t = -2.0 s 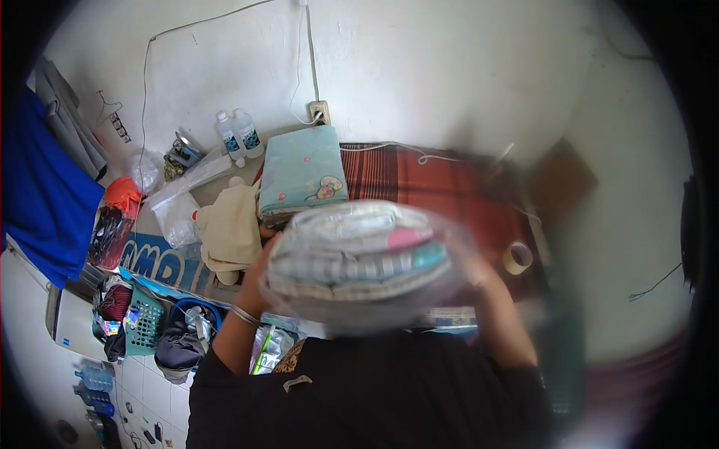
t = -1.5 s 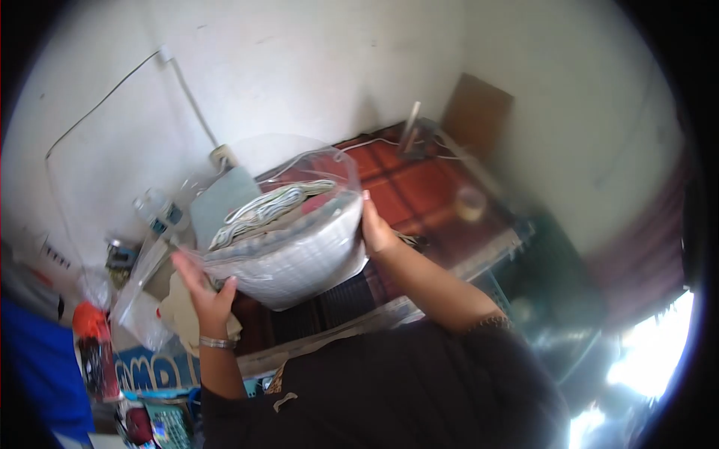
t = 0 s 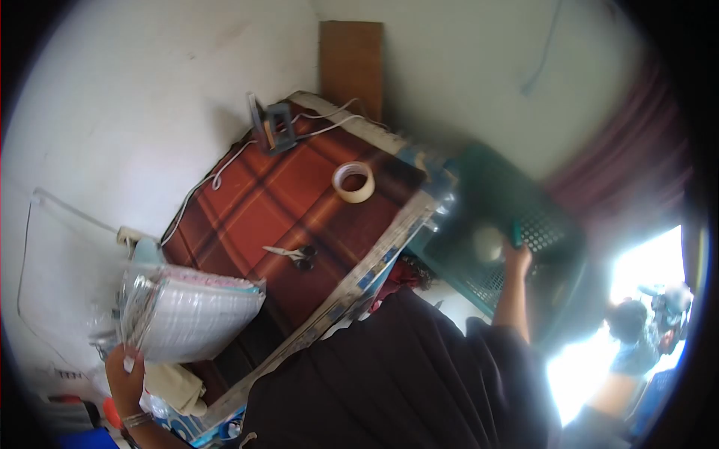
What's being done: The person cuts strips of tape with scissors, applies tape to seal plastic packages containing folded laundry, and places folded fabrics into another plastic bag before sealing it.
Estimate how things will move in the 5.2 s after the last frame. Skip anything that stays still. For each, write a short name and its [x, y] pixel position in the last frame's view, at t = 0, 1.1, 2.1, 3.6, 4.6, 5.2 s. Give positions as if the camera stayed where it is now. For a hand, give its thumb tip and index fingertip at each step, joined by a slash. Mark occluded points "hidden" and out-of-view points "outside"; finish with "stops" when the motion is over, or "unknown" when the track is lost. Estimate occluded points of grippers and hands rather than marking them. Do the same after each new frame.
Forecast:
clear plastic bag of folded laundry: [189, 312] [121, 391] [125, 370] [155, 354] [151, 376] [143, 368]
white spray bottle with green trigger: [494, 242] [89, 363] [226, 204] [152, 284] stops
left hand: [137, 356]/[130, 355] [118, 387]/[117, 389] [113, 373]/[109, 376] [131, 366]/[120, 351] [97, 391]/[96, 386] [172, 395]/[143, 362]
right hand: [505, 238]/[516, 242] [93, 366]/[94, 350] [183, 173]/[205, 163] [158, 302]/[157, 275] [165, 383]/[149, 352] [167, 382]/[150, 358]

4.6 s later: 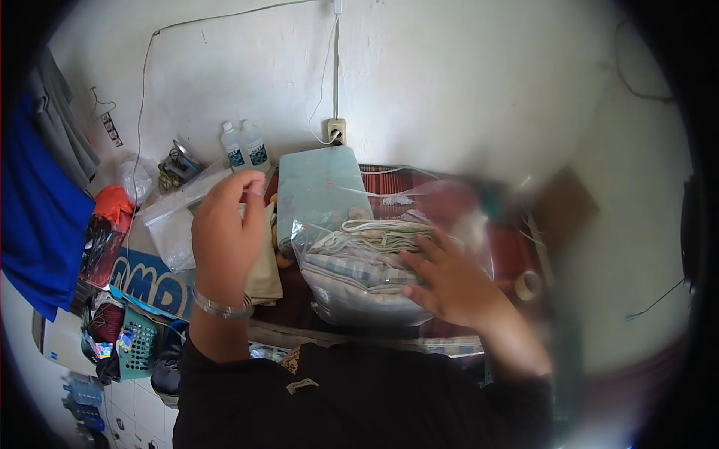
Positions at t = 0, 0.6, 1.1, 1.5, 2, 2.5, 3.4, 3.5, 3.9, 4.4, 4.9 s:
clear plastic bag of folded laundry: [371, 269] [386, 259] [386, 262] [382, 259] [383, 257] [386, 262] [372, 266] [371, 265] [372, 265] [375, 263] [385, 261]
left hand: [277, 202]/[277, 195] [388, 310]/[391, 253] [402, 305]/[411, 267] [405, 317]/[412, 273] [401, 301]/[410, 258] [375, 293]/[371, 264] [298, 221]/[296, 204] [297, 229]/[299, 215] [287, 236]/[285, 228] [338, 281]/[329, 227] [392, 277]/[403, 239]
right hand: [405, 294]/[406, 254] [429, 299]/[433, 265] [432, 289]/[441, 260] [441, 220]/[446, 187] [396, 203]/[410, 211] [404, 260]/[400, 235] [401, 280]/[386, 257] [401, 279]/[386, 256] [401, 281]/[389, 256] [403, 279]/[393, 257] [416, 282]/[409, 263]

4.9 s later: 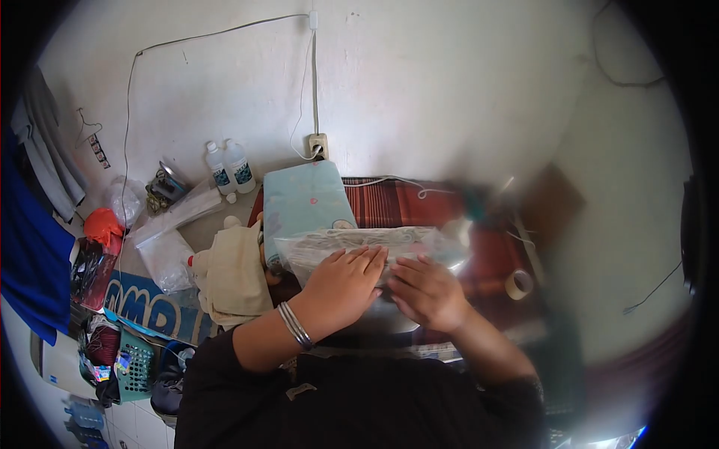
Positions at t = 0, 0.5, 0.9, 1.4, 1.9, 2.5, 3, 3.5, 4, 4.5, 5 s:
clear plastic bag of folded laundry: [368, 275] [376, 273] [375, 273] [371, 267] [402, 268] [399, 277] [399, 275] [401, 277] [401, 276] [396, 272] [380, 268]
left hand: [376, 290]/[384, 253] [374, 294]/[389, 263] [373, 294]/[389, 264] [374, 295]/[392, 266] [373, 301]/[377, 287] [360, 301]/[367, 285] [361, 303]/[368, 287] [360, 301]/[368, 286] [360, 303]/[369, 288] [360, 302]/[368, 287] [385, 331]/[379, 299]
right hand: [400, 293]/[391, 276] [458, 231]/[457, 216] [475, 248]/[466, 246] [419, 286]/[412, 258] [448, 300]/[447, 281] [537, 345]/[525, 343] [536, 347]/[530, 340] [537, 350]/[535, 345] [538, 342]/[533, 344] [546, 343]/[546, 345] [406, 331]/[401, 316]

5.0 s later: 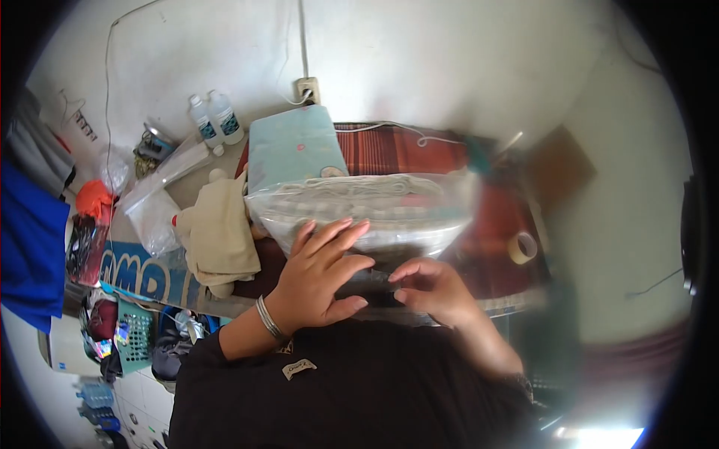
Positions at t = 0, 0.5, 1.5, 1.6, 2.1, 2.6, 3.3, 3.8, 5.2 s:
clear plastic bag of folded laundry: [365, 222] [359, 223] [360, 223] [359, 223] [358, 223] [357, 223] [369, 223] [393, 230] [354, 230]
left hand: [369, 299]/[363, 259] [357, 277]/[351, 273] [352, 278]/[348, 279] [352, 278]/[348, 279] unknown
right hand: [395, 299]/[390, 280] [383, 292]/[381, 276] [379, 286]/[389, 278] [379, 285]/[391, 280] [382, 290]/[399, 267] [387, 286]/[394, 261] [379, 295]/[381, 280] [548, 310]/[545, 312] [539, 253]/[554, 233]

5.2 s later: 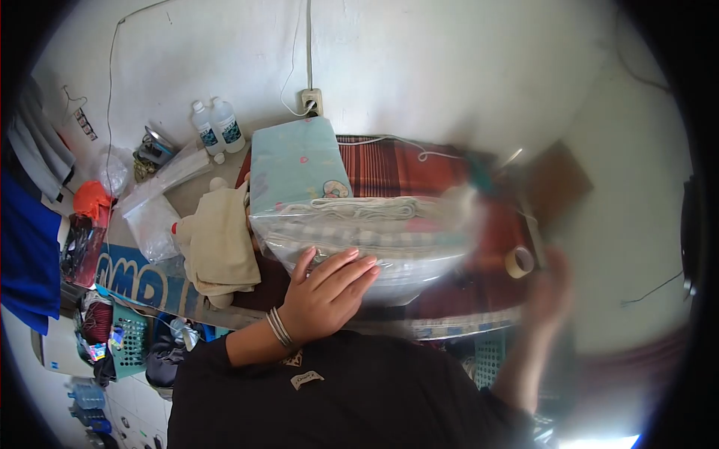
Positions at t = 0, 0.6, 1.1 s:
clear plastic bag of folded laundry: [362, 247] [334, 264] [334, 263]
left hand: [355, 290]/[371, 271] [327, 277]/[341, 256] [328, 288]/[343, 278]
right hand: [538, 269]/[553, 250] [411, 286]/[398, 267] [383, 260]/[386, 205]

